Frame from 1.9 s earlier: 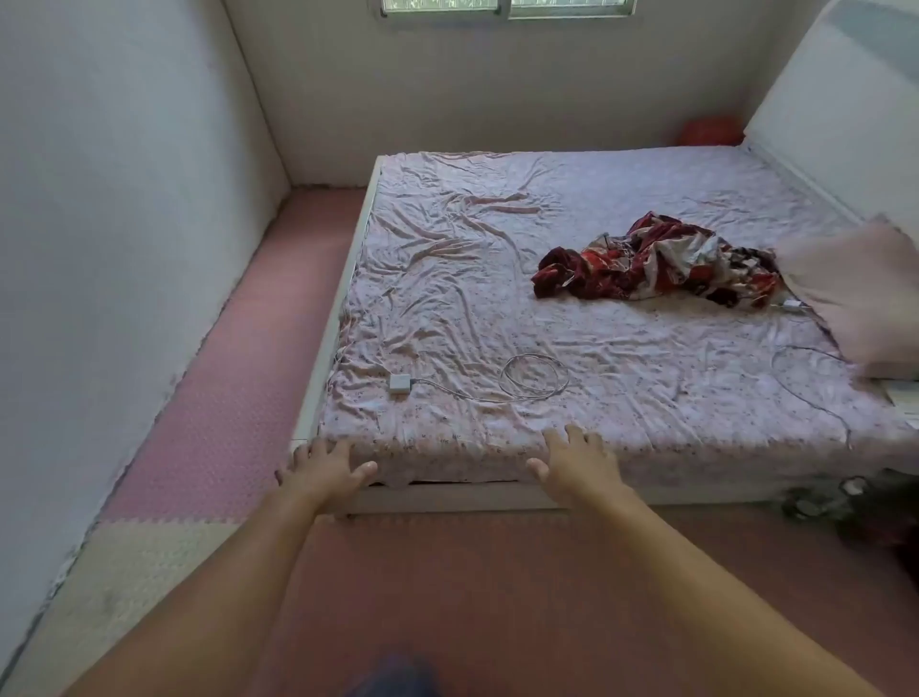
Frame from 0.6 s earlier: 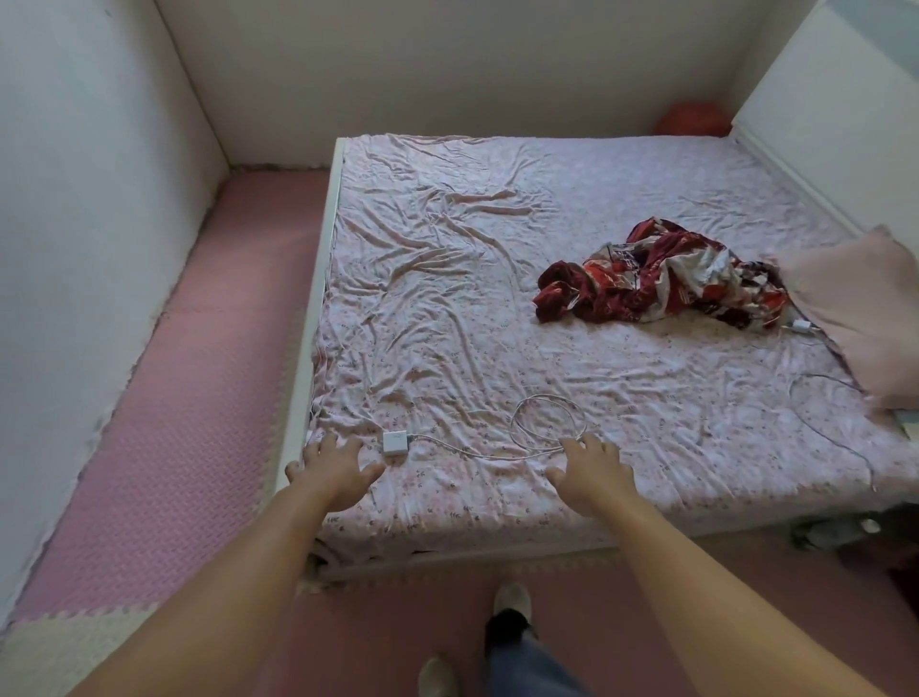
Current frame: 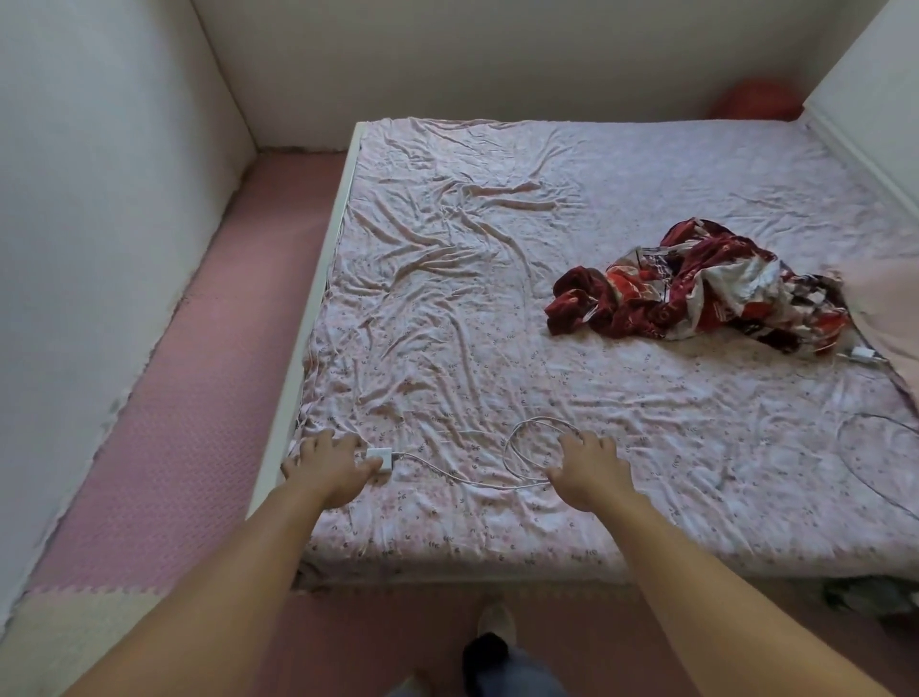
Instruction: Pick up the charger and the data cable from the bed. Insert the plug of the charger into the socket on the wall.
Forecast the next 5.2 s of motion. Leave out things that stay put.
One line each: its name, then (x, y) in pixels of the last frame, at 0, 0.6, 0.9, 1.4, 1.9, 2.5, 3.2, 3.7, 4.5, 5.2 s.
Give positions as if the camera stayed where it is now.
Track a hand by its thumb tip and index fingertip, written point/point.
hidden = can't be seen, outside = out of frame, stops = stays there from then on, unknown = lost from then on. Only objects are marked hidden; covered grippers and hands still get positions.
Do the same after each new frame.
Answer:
white charger block: (379, 460) (379, 460) (379, 460) (379, 460) (381, 460) (375, 462) (375, 458) (383, 444) (448, 388) (638, 366)
white data cable: (526, 457) (526, 457) (526, 457) (526, 457) (526, 457) (527, 459) (523, 456) (518, 447) (590, 447) (866, 687)
left hand: (376, 456)/(357, 437) (387, 436)/(364, 421) (385, 460)/(367, 449) (391, 467)/(377, 459) (387, 462)/(371, 450) (380, 462)/(357, 461) (385, 450)/(372, 458) (387, 439)/(387, 439) (459, 379)/(449, 385) (647, 351)/(651, 354)
right hand: (548, 465)/(564, 437) (543, 448)/(557, 428) (534, 458)/(547, 439) (523, 470)/(539, 454) (525, 464)/(537, 460) (541, 466)/(571, 470) (542, 463)/(538, 465) (535, 458)/(535, 448) (628, 437)/(632, 441) outside

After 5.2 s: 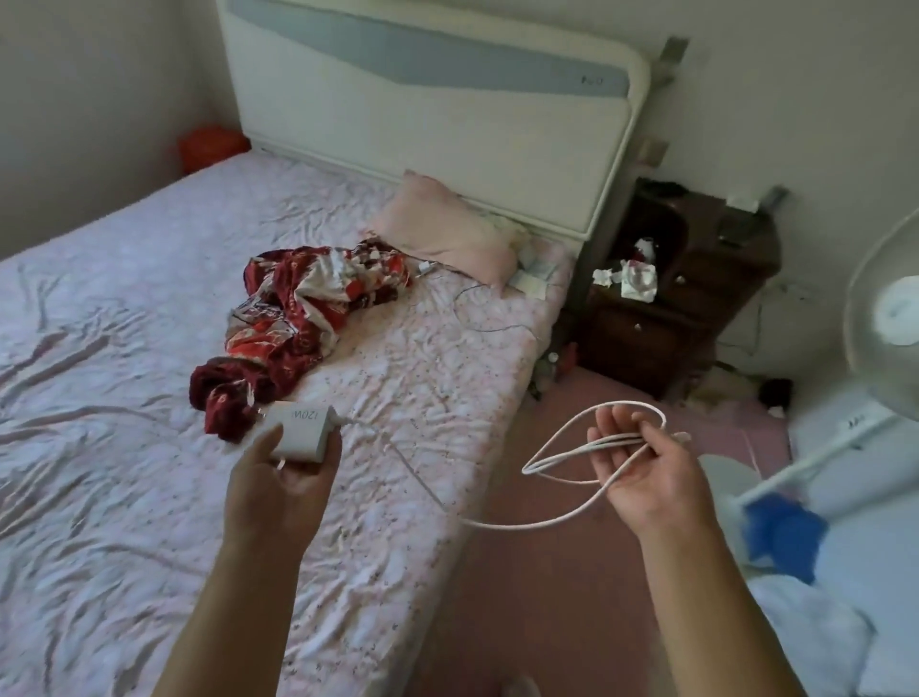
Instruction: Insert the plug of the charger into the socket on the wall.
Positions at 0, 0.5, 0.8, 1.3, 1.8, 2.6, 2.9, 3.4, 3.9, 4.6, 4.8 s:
white charger block: (300, 431) (492, 384) (564, 393) (639, 379) (643, 315) (627, 251) (645, 236) (668, 218) (673, 198) (671, 174) (675, 169)
white data cable: (570, 461) (776, 493) (843, 505) (918, 478) (860, 396) (791, 301) (795, 284) (805, 264) (793, 238) (779, 202) (778, 195)
left hand: (289, 421)/(302, 410) (489, 370)/(485, 372) (567, 377)/(555, 381) (648, 364)/(628, 370) (647, 302)/(639, 310) (626, 241)/(627, 248) (648, 225)/(646, 232) (674, 205)/(663, 216) (674, 189)/(671, 197) (674, 164)/(667, 174) (679, 159)/(672, 169)
right hand: (634, 422)/(630, 413) (879, 468)/(861, 449) outside outside outside (849, 291)/(845, 280) (841, 274)/(838, 264) (844, 250)/(831, 246) (828, 230)/(821, 223) (814, 191)/(806, 190) (810, 183)/(799, 185)

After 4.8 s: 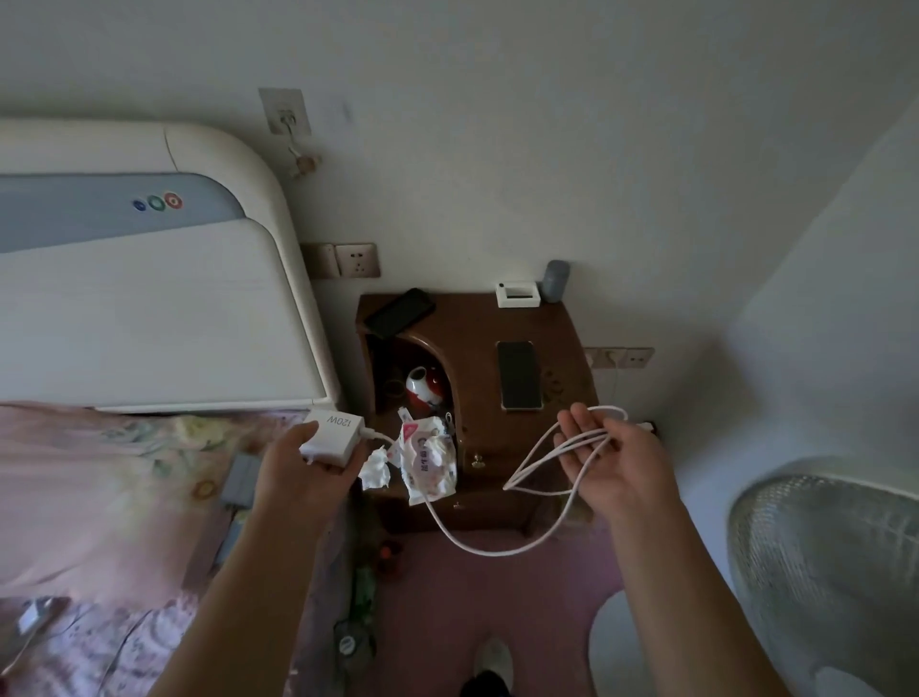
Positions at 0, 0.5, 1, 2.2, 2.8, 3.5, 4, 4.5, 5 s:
white charger block: (333, 435) (376, 376) (374, 337) (358, 262) (367, 250) (356, 259) stops
white data cable: (544, 464) (547, 395) (536, 362) (486, 306) (480, 304) (461, 307) stops
left hand: (324, 425)/(334, 419) (360, 372)/(362, 372) (359, 336)/(353, 342) (363, 271)/(351, 286) (373, 257)/(371, 271) (360, 259)/(354, 277) (359, 259)/(354, 274) (360, 268)/(355, 280) (357, 261)/(352, 279)
right hand: (594, 420)/(575, 407) (583, 349)/(571, 341) (570, 320)/(559, 314) (518, 274)/(511, 267) (506, 274)/(499, 270) (488, 281)/(480, 277) (487, 284)/(479, 279) (484, 287)/(476, 281) (481, 288)/(473, 283)

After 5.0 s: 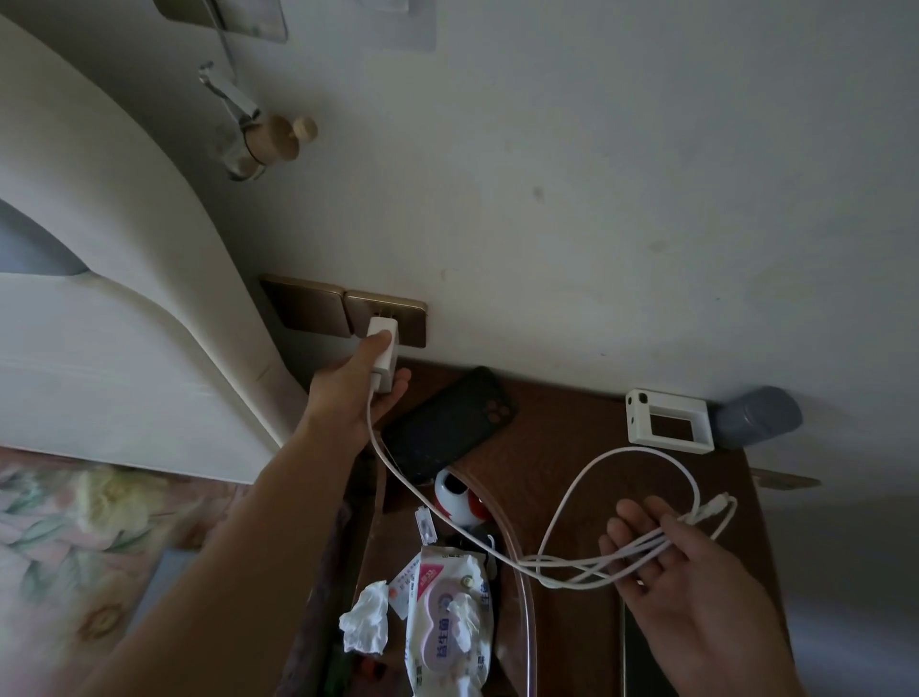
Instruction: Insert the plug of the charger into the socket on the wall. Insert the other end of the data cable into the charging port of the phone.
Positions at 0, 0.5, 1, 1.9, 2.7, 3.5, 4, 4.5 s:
white charger block: (382, 352) (382, 345) (381, 346) (365, 341) stops
white data cable: (586, 553) (585, 550) (597, 546) (678, 636) outside outside outside outside
left hand: (385, 335)/(371, 350) (388, 326)/(372, 342) (391, 324)/(379, 341) (293, 506)/(296, 511) (447, 582)/(455, 558) (693, 540)/(687, 516) (643, 549)/(642, 527) (626, 535)/(646, 530)
right hand: (651, 508)/(638, 493) (648, 508)/(632, 494) (655, 514)/(639, 497) (735, 566)/(732, 597) outside outside outside outside

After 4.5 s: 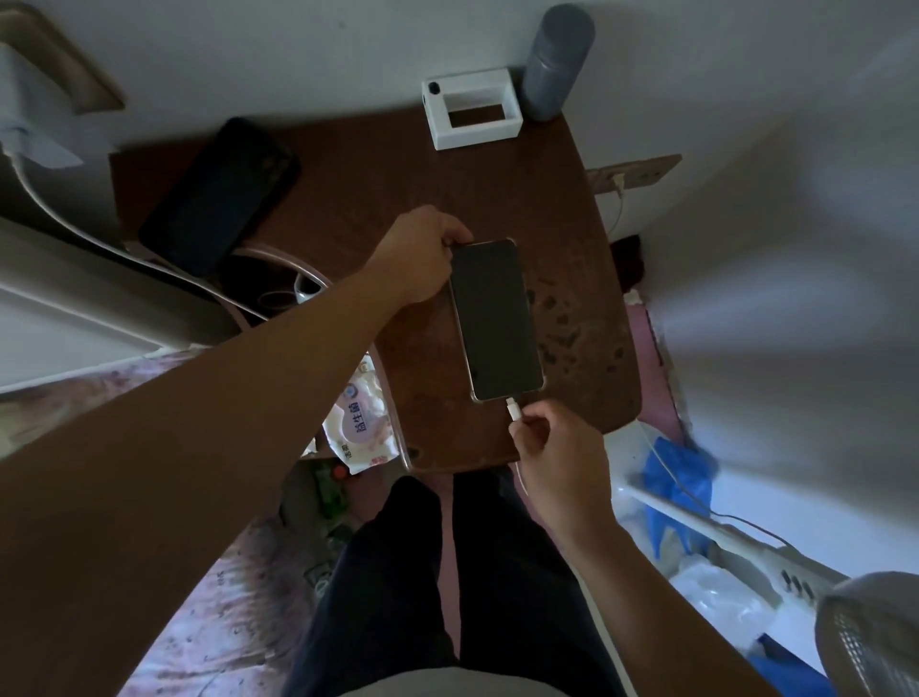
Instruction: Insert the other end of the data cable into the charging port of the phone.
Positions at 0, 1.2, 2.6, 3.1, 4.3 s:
white data cable: (520, 474) (500, 484) (501, 483) (503, 481) (503, 489)
left hand: (439, 240)/(466, 233) (439, 242)/(469, 233) (439, 244)/(470, 235) (438, 244)/(468, 233) (408, 305)/(426, 258)

